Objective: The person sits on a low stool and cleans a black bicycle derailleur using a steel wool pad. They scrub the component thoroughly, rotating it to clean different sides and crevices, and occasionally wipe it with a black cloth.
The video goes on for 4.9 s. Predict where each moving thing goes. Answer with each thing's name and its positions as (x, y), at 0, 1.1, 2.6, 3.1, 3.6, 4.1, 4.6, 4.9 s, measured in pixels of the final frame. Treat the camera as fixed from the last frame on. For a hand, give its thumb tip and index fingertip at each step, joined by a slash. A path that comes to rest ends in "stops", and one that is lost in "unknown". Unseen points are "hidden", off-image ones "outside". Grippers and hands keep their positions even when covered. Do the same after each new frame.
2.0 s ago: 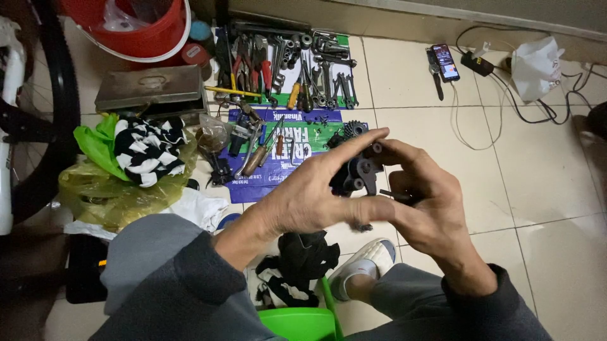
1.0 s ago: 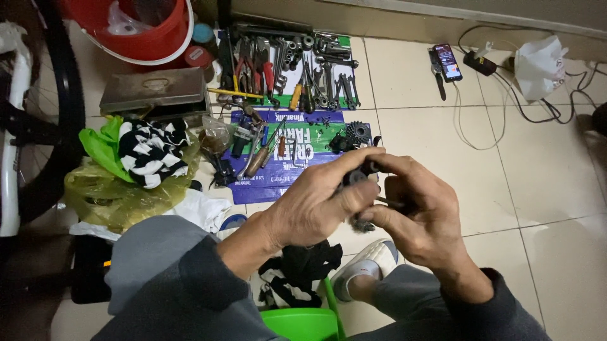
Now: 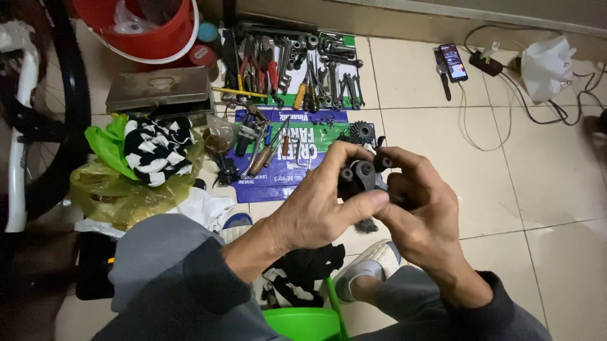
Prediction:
black bicycle derailleur part: (362, 177) (371, 177) (366, 173) (360, 175) (362, 182) (368, 191) (328, 146) (309, 150)
metal hex key: (396, 199) (402, 194) (417, 180) (409, 178) (383, 183) (391, 171) hidden hidden
left hand: (379, 198)/(372, 163) (390, 225)/(383, 160) (381, 201)/(380, 155) (382, 199)/(378, 156) (376, 204)/(375, 158) (391, 224)/(391, 171) (360, 158)/(347, 134) (317, 143)/(317, 115)
right hand: (369, 201)/(383, 154) (369, 204)/(392, 156) (400, 190)/(390, 150) (402, 190)/(390, 157) (398, 184)/(390, 186) (407, 175)/(397, 174) (365, 186)/(374, 177) (343, 237)/(346, 235)

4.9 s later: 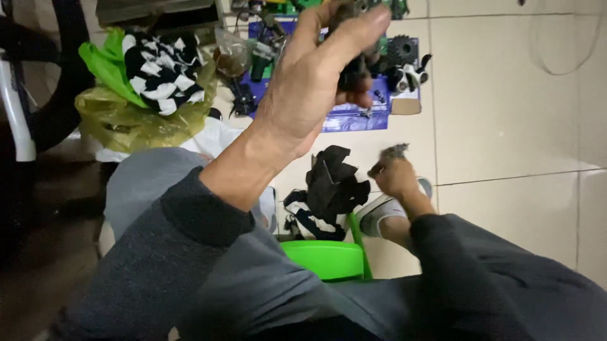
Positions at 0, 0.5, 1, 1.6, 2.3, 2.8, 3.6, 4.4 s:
black bicycle derailleur part: (353, 52) (318, 9) (319, 2) (297, 3) outside outside (392, 59) (411, 120)
metal hex key: hidden hidden hidden hidden hidden hidden (456, 127) (492, 136)
black cloth: (335, 185) (330, 176) (327, 187) (327, 192) (338, 200) (341, 172) (385, 111) (452, 115)
left hand: (372, 33)/outside outside outside outside (361, 9)/outside (410, 60)/outside (417, 150)/(418, 5) (428, 162)/(439, 84)
right hand: (372, 173)/(374, 171) (337, 186)/(336, 183) (344, 184)/(339, 181) (333, 181)/(343, 179) (330, 157)/(332, 158) (343, 155)/(350, 151) (412, 133)/(422, 114) (437, 146)/(457, 77)

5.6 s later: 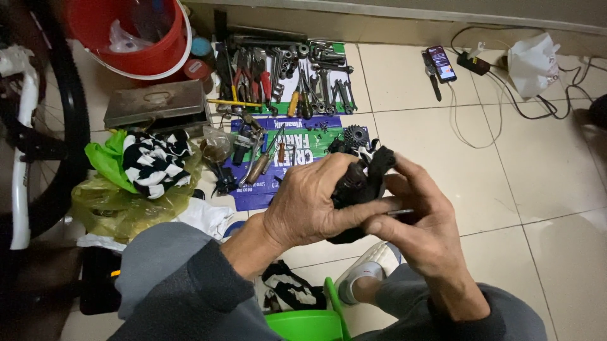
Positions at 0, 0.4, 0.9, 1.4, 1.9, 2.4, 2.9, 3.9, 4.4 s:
black bicycle derailleur part: (354, 180) (352, 178) (350, 178) (347, 178) (350, 190) (355, 195) (359, 202) (358, 208) (357, 210)
metal hex key: (401, 212) (401, 209) (413, 193) (410, 193) (400, 182) (390, 172) (387, 185) (387, 193) (385, 203)
black cloth: (368, 186) (364, 192) (364, 191) (361, 190) (365, 198) (370, 204) (369, 216) (366, 222) (363, 226)
left hand: (385, 207)/(353, 181) (376, 208)/(357, 161) (374, 202)/(356, 157) (371, 203)/(350, 160) (368, 221)/(352, 167) (372, 224)/(357, 171) (373, 229)/(361, 179) (371, 238)/(364, 189) (377, 248)/(366, 196)
right hand: (368, 225)/(384, 155) (373, 211)/(376, 178) (392, 190)/(379, 180) (394, 194)/(378, 178) (442, 160)/(431, 169) (405, 176)/(394, 175) (398, 188)/(389, 184) (395, 197)/(389, 186) (395, 205)/(385, 198)

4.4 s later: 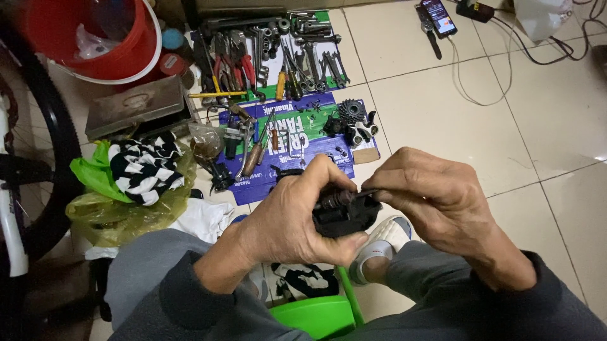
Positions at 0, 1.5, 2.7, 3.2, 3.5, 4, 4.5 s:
black bicycle derailleur part: (338, 204) (341, 201) (348, 180) (353, 185) (353, 186) (349, 191) (360, 198)
metal hex key: (366, 193) (362, 186) (379, 187) (384, 184) (383, 182) (391, 204) (392, 210)
black cloth: (345, 221) (348, 216) (280, 187) (281, 188) (284, 189) (371, 208) (392, 211)
left hand: (362, 244)/(347, 186) (360, 228)/(344, 180) (363, 213)/(348, 161) (365, 210)/(350, 167) (366, 212)/(352, 171) (355, 216)/(360, 173) (376, 234)/(360, 174)
right hand: (377, 195)/(366, 188) (369, 188)/(377, 201) (357, 215)/(352, 156) (356, 214)/(360, 160) (352, 219)/(359, 164) (347, 217)/(379, 166) (349, 228)/(372, 167)

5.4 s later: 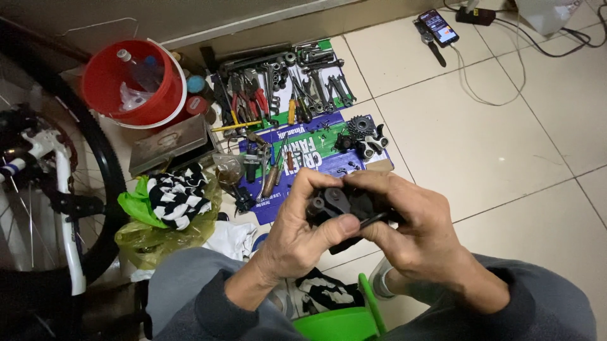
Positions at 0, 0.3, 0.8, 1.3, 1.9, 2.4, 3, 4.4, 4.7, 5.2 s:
black bicycle derailleur part: (337, 204) (334, 206) (326, 185) (330, 192) (337, 190) (335, 192) (337, 192) (347, 200) (352, 197) (342, 196)
metal hex key: (374, 220) (373, 221) (369, 175) (351, 184) (375, 213) (377, 214) (369, 214) (372, 226) (377, 225) (371, 226)
black cloth: (358, 223) (356, 225) (339, 223) (337, 223) (347, 180) (342, 180) (343, 180) (272, 204) stops
left hand: (351, 223)/(337, 192) (348, 227)/(337, 193) (341, 207)/(334, 159) (352, 208)/(337, 160) (341, 204)/(336, 162) (349, 202)/(334, 159) (345, 204)/(334, 161) (346, 212)/(346, 167) (343, 208)/(343, 169) (338, 210)/(342, 167)
right hand: (354, 222)/(353, 180) (354, 222)/(351, 182) (371, 200)/(358, 162) (362, 191)/(348, 175) (359, 188)/(346, 189) (361, 186)/(351, 192) (360, 187)/(351, 192) (359, 195)/(353, 205) (361, 186)/(359, 203) (354, 191)/(351, 198)

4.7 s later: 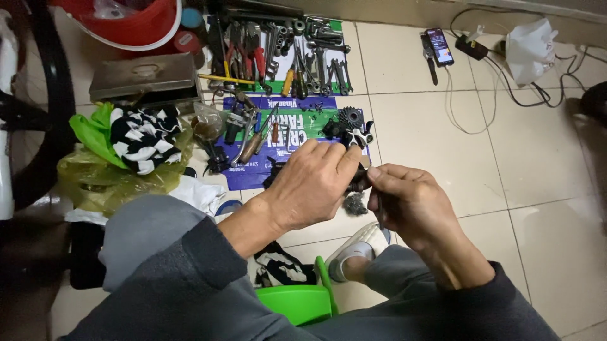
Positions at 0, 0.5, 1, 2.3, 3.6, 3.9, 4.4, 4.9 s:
black bicycle derailleur part: (358, 179) (350, 176) (349, 172) (359, 162) (365, 163) (361, 169) (364, 167) (368, 169)
metal hex key: (379, 210) (372, 210) (370, 203) (393, 171) (392, 190) (389, 189) (390, 186) hidden
black cloth: (274, 172) (274, 169) (274, 164) (281, 173) (338, 202) (340, 202) (292, 174) hidden
left hand: (344, 189)/(359, 149) (342, 189)/(358, 148) (355, 191)/(360, 149) (360, 139)/(374, 143) (361, 142)/(370, 146) (350, 142)/(344, 164) (354, 142)/(343, 163) (361, 155)/(358, 153)
right hand: (373, 170)/(366, 186) (364, 173)/(358, 180) (366, 173)/(360, 180) (359, 174)/(378, 142) (359, 190)/(379, 142) (353, 194)/(366, 153) (355, 182)/(365, 157) (359, 186)/(365, 159)

